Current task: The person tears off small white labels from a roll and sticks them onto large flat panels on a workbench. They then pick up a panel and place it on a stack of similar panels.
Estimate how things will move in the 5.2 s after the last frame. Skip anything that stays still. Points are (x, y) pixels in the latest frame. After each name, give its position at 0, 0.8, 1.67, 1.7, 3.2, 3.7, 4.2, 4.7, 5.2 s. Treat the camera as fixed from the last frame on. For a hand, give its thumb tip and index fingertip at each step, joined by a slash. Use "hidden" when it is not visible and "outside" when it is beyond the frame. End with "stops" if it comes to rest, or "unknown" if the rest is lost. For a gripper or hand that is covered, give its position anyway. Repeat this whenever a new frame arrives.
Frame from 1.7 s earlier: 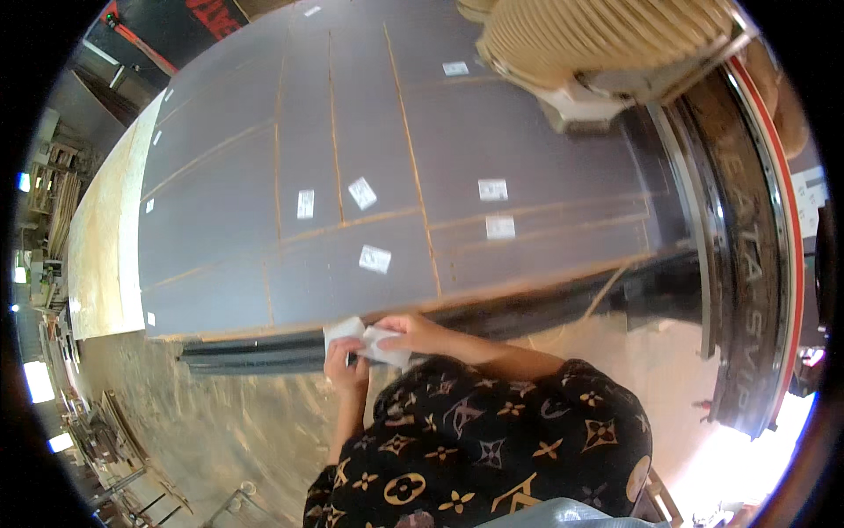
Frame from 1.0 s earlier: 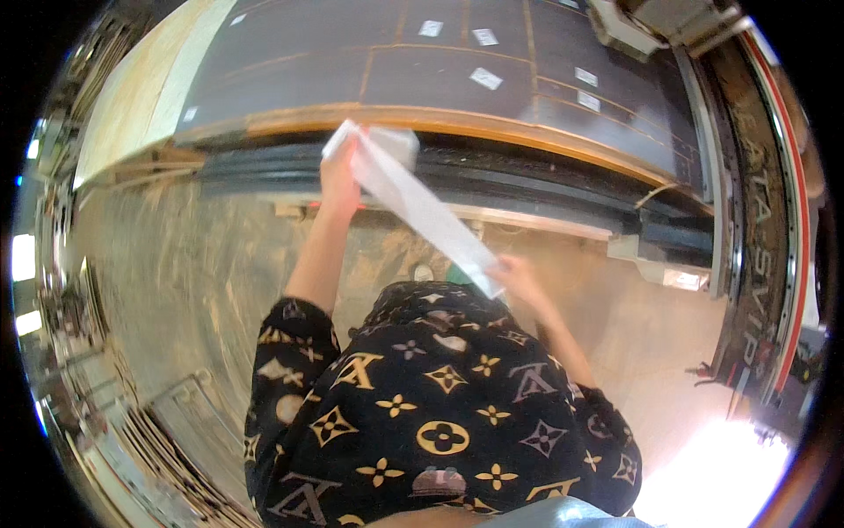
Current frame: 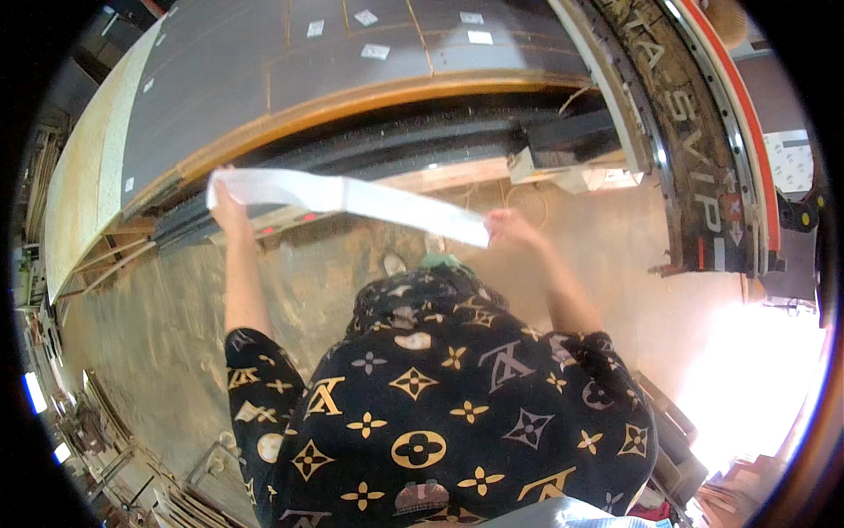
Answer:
white label backing strip: (353, 197) (458, 259) (537, 369) (535, 373) (626, 435) (620, 436) hidden hidden hidden
left hand: (222, 181)/(225, 168) (453, 257)/(454, 254) (507, 358)/(506, 345) (505, 361)/(505, 348) (615, 444)/(619, 432) (514, 408)/(512, 399) (530, 411)/(524, 403) (422, 412)/(417, 405) (373, 391)/(370, 386)
right hand: (484, 225)/(480, 224) (474, 264)/(475, 255) (557, 372)/(553, 365) (557, 376)/(553, 368) (627, 435)/(625, 429) (618, 437)/(617, 433) (605, 423)/(610, 420) (531, 375)/(530, 365) (467, 191)/(463, 183)

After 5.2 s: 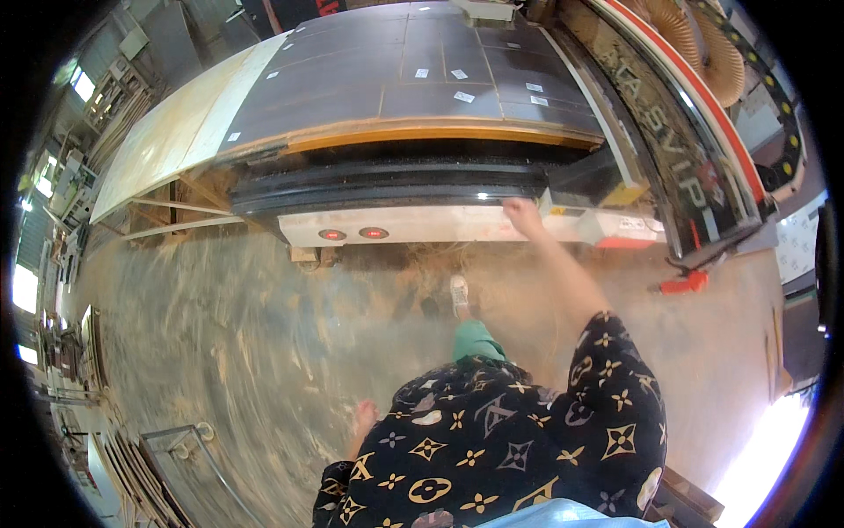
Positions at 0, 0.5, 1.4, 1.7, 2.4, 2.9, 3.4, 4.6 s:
small white label: (464, 96) (460, 97) (456, 102) (452, 99) (529, 113) (528, 116) (527, 119) (526, 99)
narrow gray panel with drilled holes: (551, 117) (551, 117) (551, 117) (551, 117) (551, 117) (551, 117) (551, 114) (540, 100)
left hand: (373, 400)/(371, 396) (391, 332)/(387, 330) (348, 288)/(345, 288) (362, 282)/(361, 282) (381, 268)/(379, 267) (379, 266)/(378, 265) (372, 265)/(371, 263) (402, 163)/(398, 163)
right hand: (505, 206)/(504, 203) (471, 105)/(473, 104) (468, 109)/(469, 109) (462, 100)/(460, 99) (543, 120)/(538, 117) (512, 130)/(518, 111) (532, 131)/(524, 107) (532, 110)/(525, 91)

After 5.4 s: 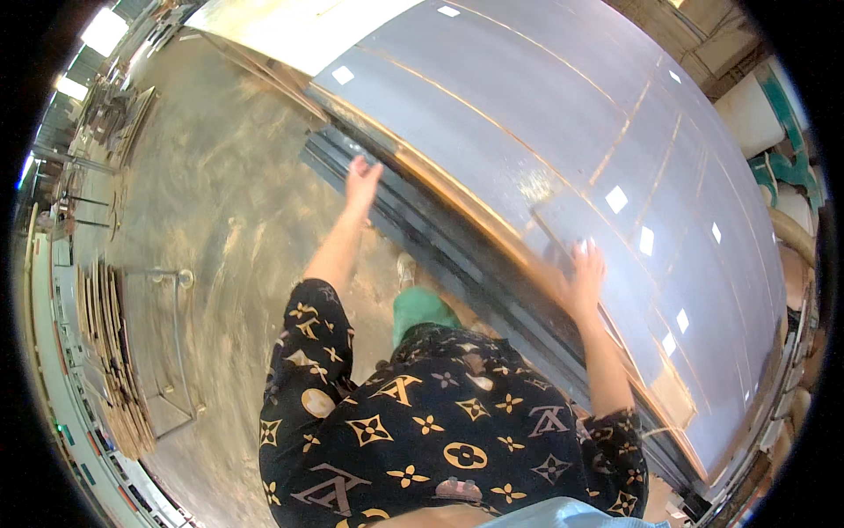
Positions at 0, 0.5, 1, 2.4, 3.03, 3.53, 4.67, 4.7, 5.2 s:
small white label: (582, 247) (586, 240) (586, 240) (353, 116) (335, 130) (359, 97) (427, 162) (433, 166) (428, 154)
narrow gray panel with drilled holes: (611, 304) (600, 263) (600, 263) (429, 178) (437, 179) (459, 165) (544, 246) (550, 251) (560, 234)
long gray panel: (448, 139) (424, 130) (425, 110) (431, 158) (400, 141) (470, 108) (456, 172) (461, 172) (483, 187)
short unlabeled gray panel: (604, 257) (604, 257) (604, 257) (604, 257) (580, 272) (554, 383) hidden hidden hidden
thin gray panel strip: (678, 359) (678, 359) (678, 359) (678, 359) (678, 359) (678, 359) (681, 383) (682, 384) (730, 350)
left hand: (378, 163)/(362, 155) (334, 78)/(326, 76) (316, 50)/(326, 56) (330, 127)/(340, 132) (292, 136)/(309, 135) (346, 83)/(363, 86) (302, 152)/(320, 143) (305, 152)/(325, 143) (322, 193)/(349, 176)
right hand: (561, 272)/(578, 242) (499, 229)/(532, 218) (504, 228)/(533, 219) (536, 234)/(562, 221) (627, 356)/(623, 348) (532, 439)/(534, 431) (638, 339)/(650, 328) (639, 340)/(651, 328) (712, 291)/(722, 272)

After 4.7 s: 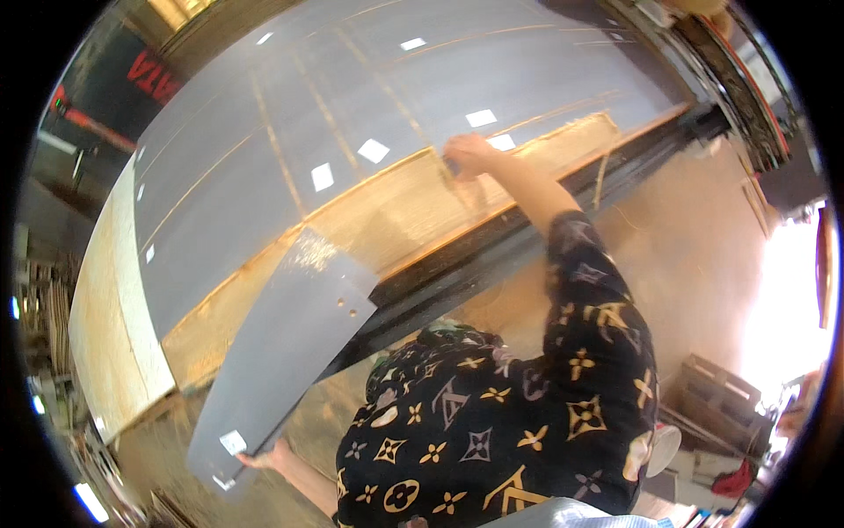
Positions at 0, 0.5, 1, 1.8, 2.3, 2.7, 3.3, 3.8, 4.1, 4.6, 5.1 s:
small white label: (233, 442) (233, 447) (273, 431) outside outside outside outside stops
narrow gray panel with drilled holes: (293, 356) (277, 368) (267, 361) (272, 490) outside outside outside stops
long gray panel: (261, 337) (267, 344) (248, 368) (276, 515) outside outside outside stops
thin gray panel strip: (530, 129) (495, 79) (122, 102) (156, 506) outside outside hidden hidden hidden hidden hidden
white knit glove: hidden hidden hidden hidden outside outside outside outside outside outside (164, 509)
left hand: (237, 451)/(233, 430) (259, 455)/(253, 428) (298, 432)/(288, 419) outside outside outside outside outside outside outside (164, 511)/(163, 507)
right hand: (459, 175)/(452, 156) (416, 87)/(396, 71) unknown

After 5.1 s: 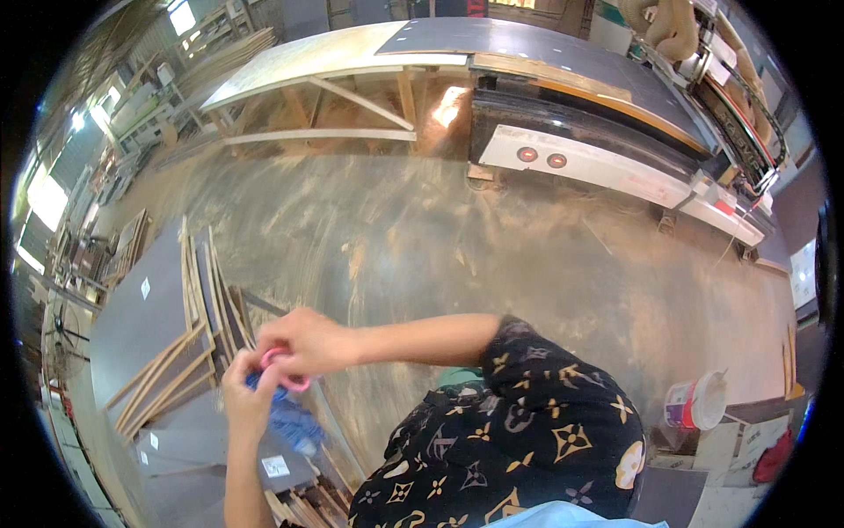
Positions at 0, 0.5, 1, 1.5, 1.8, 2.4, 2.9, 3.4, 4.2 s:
white knit glove: (281, 367) (427, 245) (435, 203) (376, 165) (382, 172) (396, 131) (387, 137) hidden hidden
blue work glove: (293, 422) (420, 263) (423, 226) (369, 174) (372, 171) (377, 171) (364, 177) (332, 161) (327, 148)
left hand: (276, 369)/(270, 364) (414, 246)/(412, 249) (428, 225)/(428, 227) (380, 182)/(379, 187) (388, 181)/(385, 185) (394, 159)/(394, 165) (385, 163)/(382, 168) (335, 145)/(348, 148) (332, 171)/(330, 158)
right hand: (279, 367)/(273, 357) (432, 245)/(427, 234) (444, 187)/(438, 196) (374, 167)/(366, 176) (384, 177)/(373, 183) (390, 126)/(387, 123) (393, 129)/(393, 128) (371, 131)/(378, 122) (353, 167)/(354, 162)

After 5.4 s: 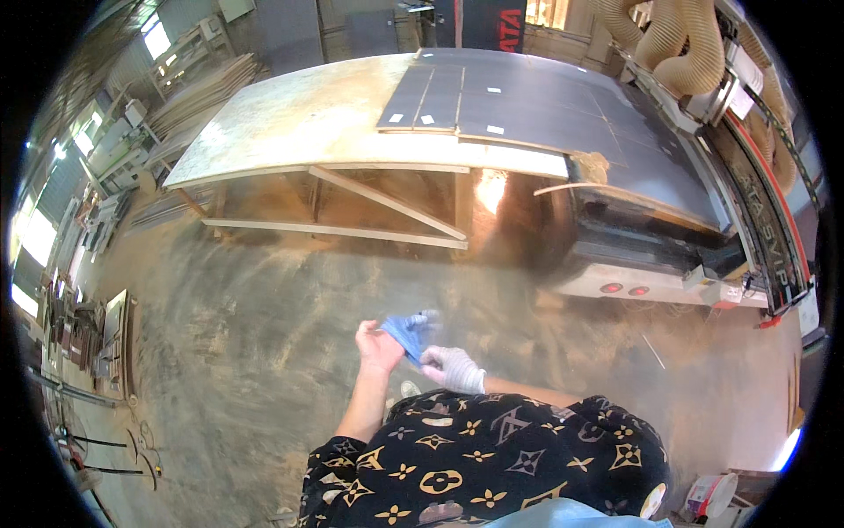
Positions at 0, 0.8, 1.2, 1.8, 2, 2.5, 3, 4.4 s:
blue work glove: (410, 333) (411, 302) (415, 299) hidden hidden hidden hidden hidden
narrow gray panel: (442, 98) (442, 98) (442, 98) (442, 98) (442, 108) (433, 97) (391, 98) (518, 103)
wide gray panel: (530, 119) (530, 119) (530, 119) (530, 119) (530, 119) (530, 119) (530, 119) (653, 466)
left hand: (389, 327)/(408, 319) (403, 283)/(411, 267) (396, 264)/(410, 262) (417, 186)/(423, 195) (428, 183)/(433, 190) (389, 179)/(375, 176) (333, 177)/(347, 182) (248, 175)/(290, 148)
right hand: (426, 365)/(428, 359) (413, 349)/(414, 347) (412, 355)/(413, 349) (502, 276)/(494, 270) (534, 289)/(525, 282) (431, 201)/(447, 188) (548, 254)/(550, 252) outside

